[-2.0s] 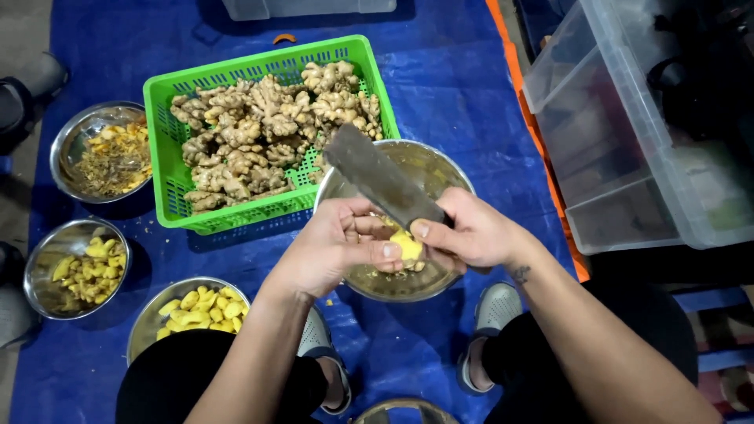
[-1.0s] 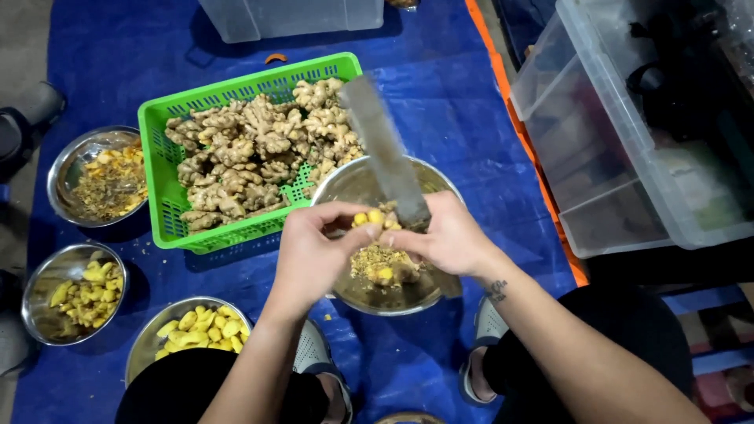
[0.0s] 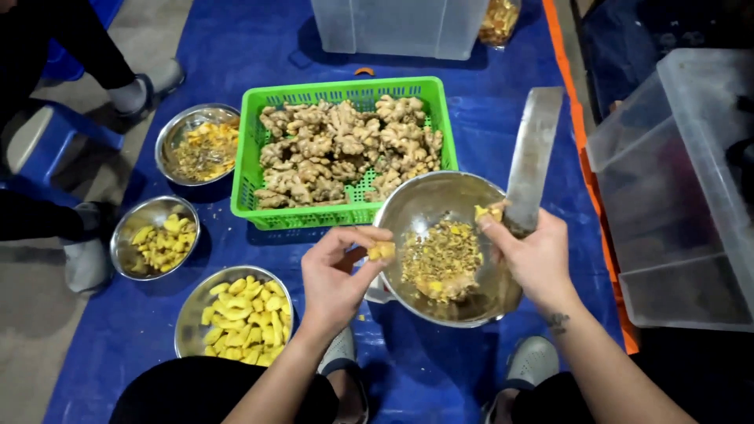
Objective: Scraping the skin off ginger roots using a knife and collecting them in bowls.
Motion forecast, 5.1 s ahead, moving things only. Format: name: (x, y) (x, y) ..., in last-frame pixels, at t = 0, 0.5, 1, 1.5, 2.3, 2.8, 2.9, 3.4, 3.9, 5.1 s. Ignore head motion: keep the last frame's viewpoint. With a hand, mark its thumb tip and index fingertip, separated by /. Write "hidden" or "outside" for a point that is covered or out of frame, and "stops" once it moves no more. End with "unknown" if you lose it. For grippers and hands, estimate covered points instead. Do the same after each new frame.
wooden-handled knife: (530, 177) (463, 207) (440, 214) (430, 205) (463, 188) (468, 179) (483, 177) (497, 176) (477, 183) hidden
small ginger piece: (381, 251) (382, 251) (403, 236) (421, 230) (430, 205) (452, 209) (459, 211) (461, 207) (454, 227) hidden
left hand: (398, 260)/(378, 247) (379, 256)/(380, 256) (407, 248)/(393, 229) (430, 236)/(417, 229) (430, 207)/(419, 200) (459, 216)/(445, 203) (464, 220)/(453, 207) (467, 215)/(456, 203) (460, 237)/(451, 223) (187, 269)/(179, 261)
right hand: (481, 216)/(491, 226) (458, 250)/(463, 247) (444, 252)/(426, 251) (450, 236)/(429, 214) (454, 206)/(436, 226) (471, 202)/(469, 240) (474, 202)/(464, 238) (479, 187)/(460, 215) (480, 208)/(471, 236) (426, 276)/(428, 270)

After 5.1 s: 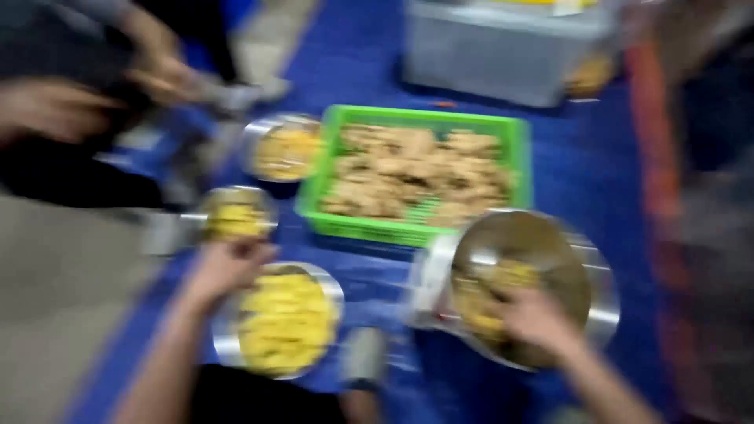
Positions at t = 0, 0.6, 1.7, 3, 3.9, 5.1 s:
wooden-handled knife: hidden (518, 307) (562, 282) (563, 286) (550, 262) (539, 297)
small ginger knob: hidden hidden hidden (556, 330) hidden (490, 291)
left hand: (274, 249)/(266, 241) (494, 248)/(485, 224) (509, 295)/(504, 291) (558, 337)/(550, 326) (521, 345)/(513, 329) (503, 301)/(497, 292)
right hand: (487, 307)/(488, 302) (546, 276)/(538, 274) (599, 300)/(592, 295) (619, 316)/(612, 298) (623, 300)/(605, 273) (566, 314)/(560, 299)

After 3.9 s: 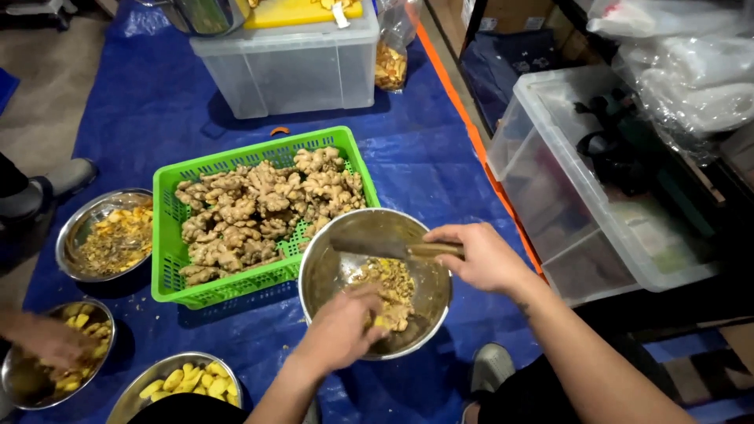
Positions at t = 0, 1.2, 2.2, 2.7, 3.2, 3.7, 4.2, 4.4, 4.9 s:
wooden-handled knife: (386, 249) (395, 280) (382, 300) (367, 308) (371, 312) (373, 308) (369, 313) (386, 267) (355, 220)
small ginger knob: hidden (350, 297) (348, 273) (345, 271) (343, 269) (347, 270) (333, 261) (336, 262) (356, 271)
left hand: (387, 333)/(377, 322) (363, 301)/(357, 295) (350, 278)/(348, 274) (341, 269)/(340, 258) (353, 282)/(340, 252) (355, 280)/(342, 256) (344, 271)/(330, 247) (348, 278)/(332, 245) (365, 285)/(351, 261)
right hand: (440, 258)/(423, 241) (415, 287)/(406, 276) (416, 310)/(411, 297) (407, 317)/(403, 303) (410, 327)/(408, 313) (403, 315)/(408, 307) (408, 319)/(411, 325) (431, 297)/(428, 283) (389, 270)/(386, 258)

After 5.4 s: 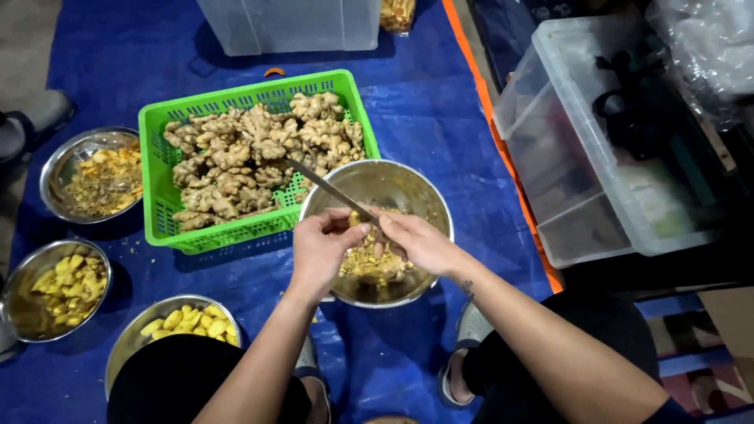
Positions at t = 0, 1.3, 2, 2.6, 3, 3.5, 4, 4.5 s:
wooden-handled knife: (339, 197) (337, 197) (371, 162) (333, 206) (356, 168) (337, 195) (350, 184) (374, 154)
small ginger knob: (357, 219) (368, 213) (358, 210) (356, 207) (364, 212) (360, 204) (366, 209) (345, 197)
left hand: (370, 227)/(351, 212) (372, 228)/(362, 218) (359, 225)/(351, 196) (357, 225)/(347, 218) (365, 223)/(358, 210) (356, 216)/(350, 219) (362, 219)/(363, 223) (346, 205)/(341, 183)
right hand: (382, 216)/(362, 210) (375, 232)/(370, 208) (399, 193)/(382, 188) (370, 234)/(357, 191) (385, 206)/(377, 179) (376, 230)/(367, 189) (377, 224)/(366, 199) (400, 190)/(388, 176)

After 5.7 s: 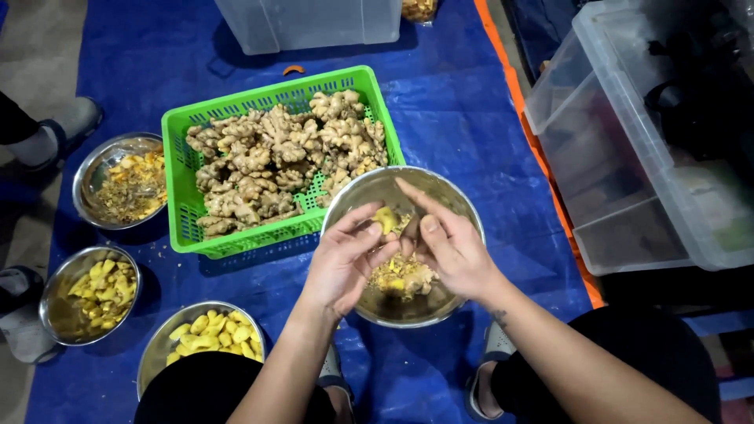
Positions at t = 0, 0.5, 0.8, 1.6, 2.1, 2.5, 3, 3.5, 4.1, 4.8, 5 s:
wooden-handled knife: (415, 218) (404, 170) (392, 178) (359, 202) (347, 209) (365, 232) (360, 205) (361, 192) (367, 182) hidden hidden
small ginger knob: (385, 219) (368, 208) (366, 209) (386, 211) (378, 212) (372, 219) (383, 212) (379, 222) (359, 245) hidden hidden
left hand: (380, 229)/(380, 207) (357, 209)/(374, 198) (370, 214)/(368, 195) (389, 232)/(377, 217) (377, 230)/(368, 217) (374, 222)/(366, 217) (384, 226)/(370, 216) (385, 227)/(375, 222) (360, 255)/(350, 247) (270, 276)/(254, 261) (500, 285)/(497, 262)
right hand: (427, 217)/(398, 188) (437, 205)/(404, 189) (424, 224)/(397, 198) (404, 241)/(391, 204) (393, 255)/(379, 200) (414, 289)/(367, 204) (405, 249)/(383, 199) (404, 239)/(379, 206) (391, 220)/(376, 214) (466, 244)/(467, 200) (521, 256)/(513, 216)

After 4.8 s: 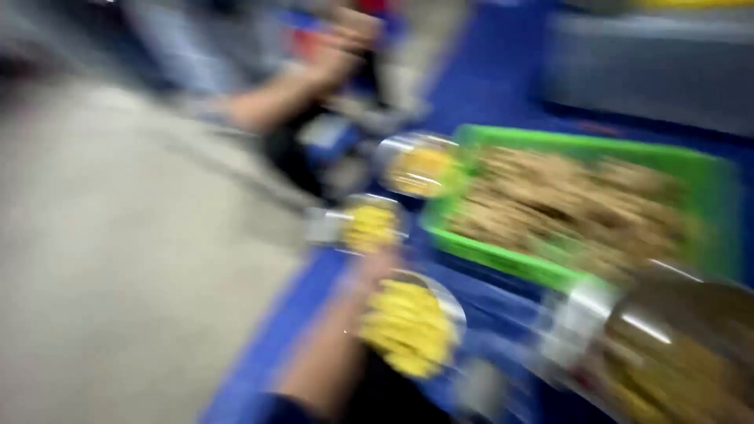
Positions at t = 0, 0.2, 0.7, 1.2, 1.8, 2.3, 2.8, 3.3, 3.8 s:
wooden-handled knife: hidden hidden hidden (614, 306) (582, 280) (596, 260) (571, 266) (634, 360) (568, 344)
large partly peeled ginger root: hidden hidden hidden (538, 345) (539, 314) (558, 309) (545, 305) (466, 262) hidden
left hand: (398, 268)/(388, 250) (650, 387)/(649, 362) (560, 321)/(570, 299) (518, 353)/(518, 341) (530, 306)/(534, 302) (540, 325)/(541, 296) (540, 276)/(534, 279) (462, 248)/(444, 256) (360, 244)/(352, 240)
right hand: (619, 324)/(634, 279) (687, 369)/(689, 320) (670, 415)/(674, 356) (650, 366)/(631, 316) (604, 325)/(584, 288) (595, 314)/(585, 300) (567, 328)/(573, 296) (627, 378)/(627, 355) (622, 373)/(600, 331)

